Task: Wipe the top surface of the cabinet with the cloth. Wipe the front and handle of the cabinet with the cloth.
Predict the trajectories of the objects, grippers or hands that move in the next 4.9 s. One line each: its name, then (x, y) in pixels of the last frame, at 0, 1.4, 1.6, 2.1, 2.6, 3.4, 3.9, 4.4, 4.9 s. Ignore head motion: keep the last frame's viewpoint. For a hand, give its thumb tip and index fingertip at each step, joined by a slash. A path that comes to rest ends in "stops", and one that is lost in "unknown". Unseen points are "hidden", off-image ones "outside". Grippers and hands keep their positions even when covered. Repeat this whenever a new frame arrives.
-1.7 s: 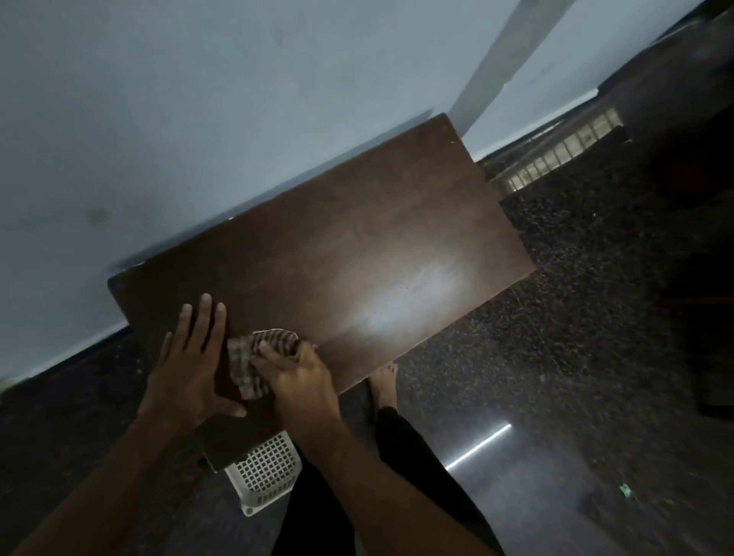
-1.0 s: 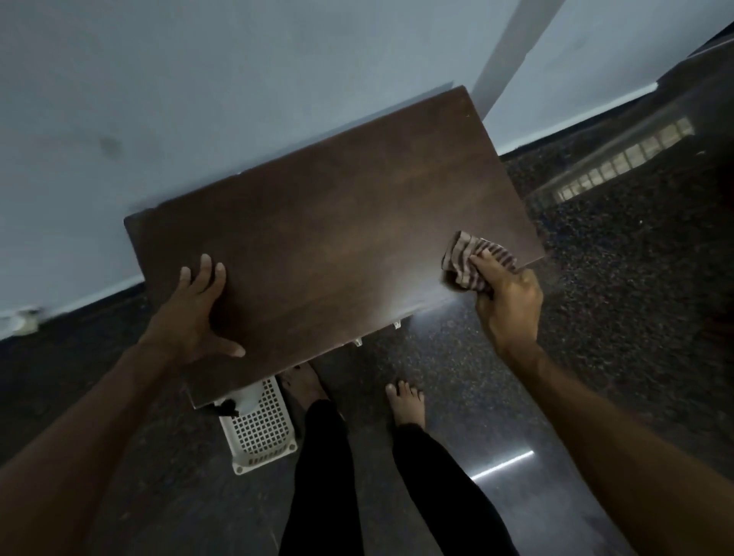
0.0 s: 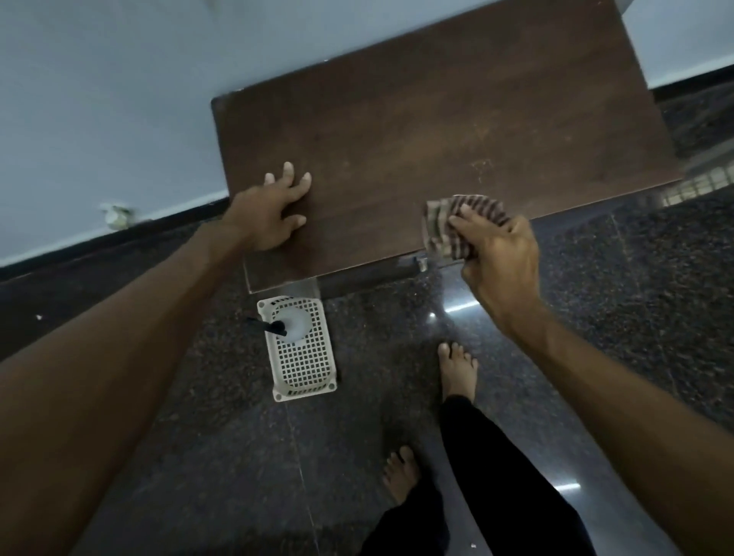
brown checkered cloth: (461, 225) (359, 283) (366, 278) (391, 273) (394, 276) (395, 277) (395, 278) (397, 284) (409, 267)
left hand: (300, 217)/(308, 174) (327, 211)/(325, 183) (346, 218)/(347, 194) (385, 261)/(377, 214) (399, 256)/(418, 217) (399, 256)/(411, 205) (399, 257)/(411, 205) (396, 256)/(412, 203) (396, 257)/(407, 197)
right hand: (474, 257)/(456, 217) (374, 284)/(353, 278) (384, 281)/(363, 275) (400, 289)/(404, 269) (392, 290)/(404, 271) (395, 274)/(395, 270) (395, 275)/(395, 269) (390, 288)/(391, 283) (417, 282)/(412, 262)

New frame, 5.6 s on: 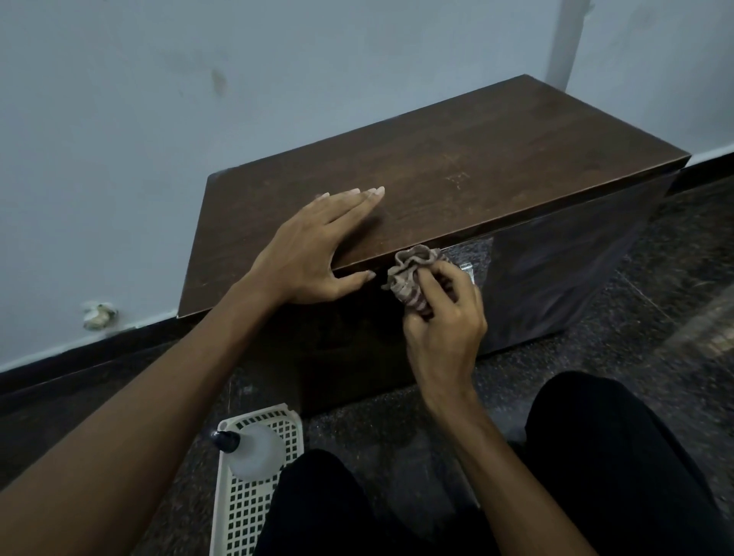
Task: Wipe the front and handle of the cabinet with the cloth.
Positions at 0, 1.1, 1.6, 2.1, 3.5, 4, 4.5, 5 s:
brown checkered cloth: (414, 276) (425, 315) (423, 313) (415, 291) (416, 282) (419, 284) (426, 314) (422, 283)
left hand: (372, 272)/(374, 188) (376, 272)/(387, 204) stops
right hand: (420, 306)/(418, 270) (429, 329)/(434, 303) (426, 324)/(429, 298) (434, 311)/(424, 276) (420, 319)/(424, 272) (423, 299)/(433, 266) (424, 332)/(430, 301) (425, 311)/(431, 269)

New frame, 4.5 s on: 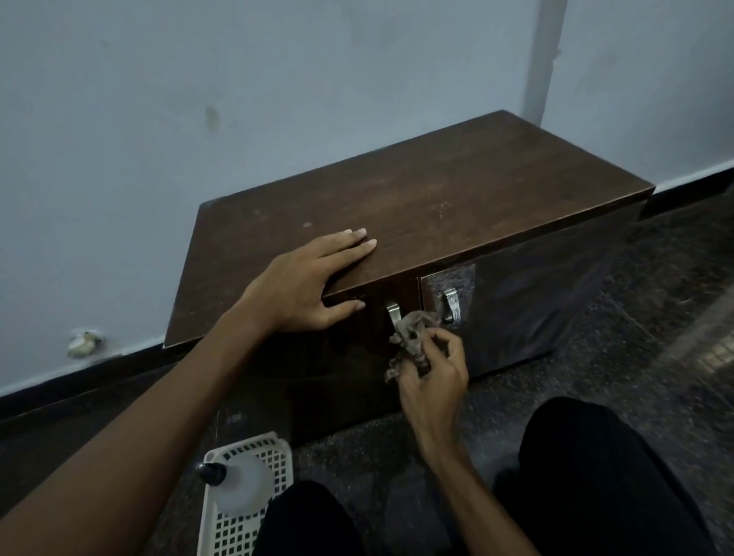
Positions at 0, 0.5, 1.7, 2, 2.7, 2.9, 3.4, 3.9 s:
brown checkered cloth: (413, 339) (408, 309) (398, 338) (389, 319) (389, 317) (377, 320) (420, 360) (407, 340)
right hand: (412, 358)/(416, 326) (411, 337)/(416, 295) (410, 380)/(405, 328) (397, 346)/(395, 313) (405, 336)/(406, 323) (392, 336)/(395, 327) (430, 371)/(429, 349) (421, 374)/(415, 337)

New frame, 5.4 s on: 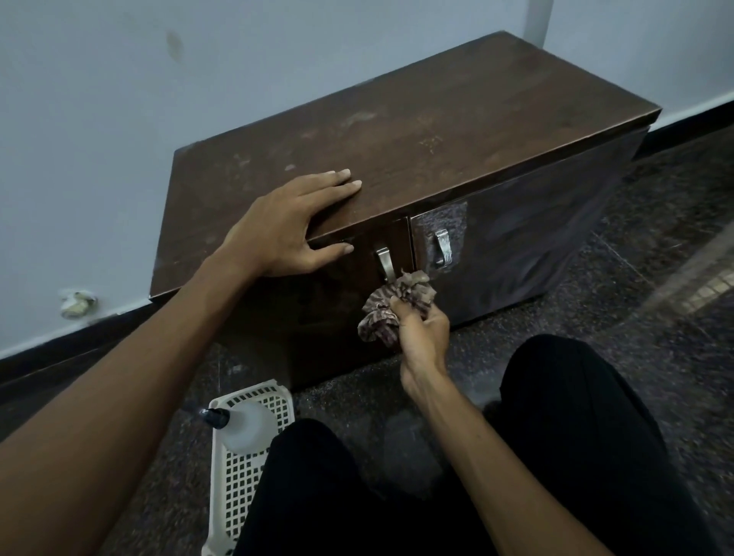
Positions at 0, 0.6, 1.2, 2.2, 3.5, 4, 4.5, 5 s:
brown checkered cloth: (395, 305) (388, 326) (406, 271) (380, 300) (429, 234) (426, 231) (423, 235) (435, 223)
left hand: (350, 243)/(355, 178) (350, 243)/(357, 176) (350, 244)/(357, 177) (350, 243)/(357, 177) (409, 214)/(414, 155) (408, 215)/(413, 155) (403, 222)/(413, 155) (401, 220)/(412, 159)
right hand: (392, 300)/(394, 291) (384, 329)/(380, 319) (401, 268)/(401, 260) (396, 311)/(392, 277) (438, 247)/(442, 224) (434, 251)/(438, 220) (433, 253)/(439, 218) (439, 242)/(447, 210)

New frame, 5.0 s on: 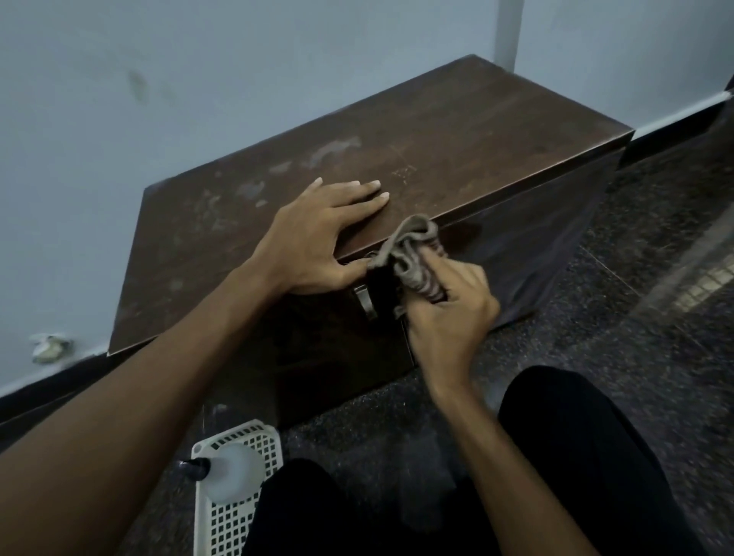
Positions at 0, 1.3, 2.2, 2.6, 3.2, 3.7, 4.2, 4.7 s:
brown checkered cloth: (412, 258) (403, 314) (399, 299) (406, 318) (420, 280) (465, 274) (427, 295) (417, 282)
left hand: (376, 257)/(384, 192) (391, 259)/(384, 196) (390, 258)/(383, 196) (385, 254)/(377, 191) stops
right hand: (417, 277)/(423, 244) (398, 313)/(396, 311) (391, 297)/(390, 304) (400, 320)/(401, 314) (426, 288)/(413, 281) (473, 275)/(470, 268) (427, 327)/(432, 286) (421, 310)/(424, 266)

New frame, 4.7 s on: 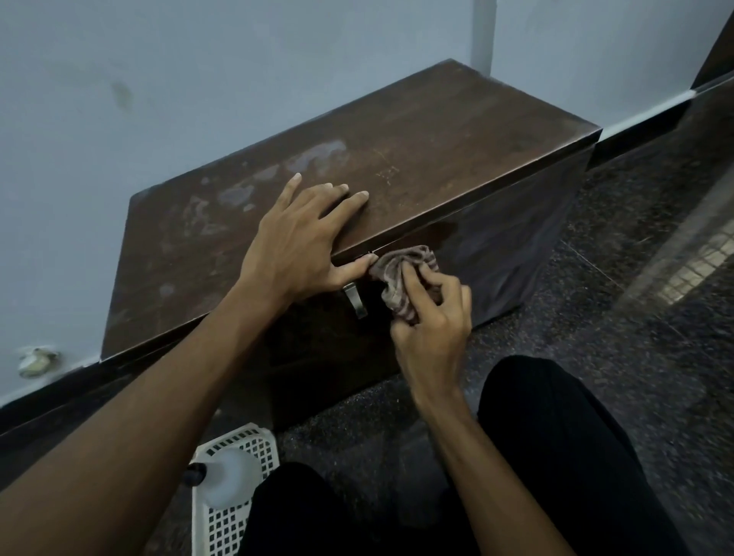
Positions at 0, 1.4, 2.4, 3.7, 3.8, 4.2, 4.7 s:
brown checkered cloth: (404, 279) (436, 267) (439, 261) (431, 294) (424, 303) (420, 310) (401, 326)
right hand: (408, 306)/(409, 263) (440, 270)/(427, 250) (441, 260)/(427, 246) (424, 296)/(432, 286) (415, 305)/(423, 292) (412, 304)/(420, 298) (399, 312)/(406, 308)

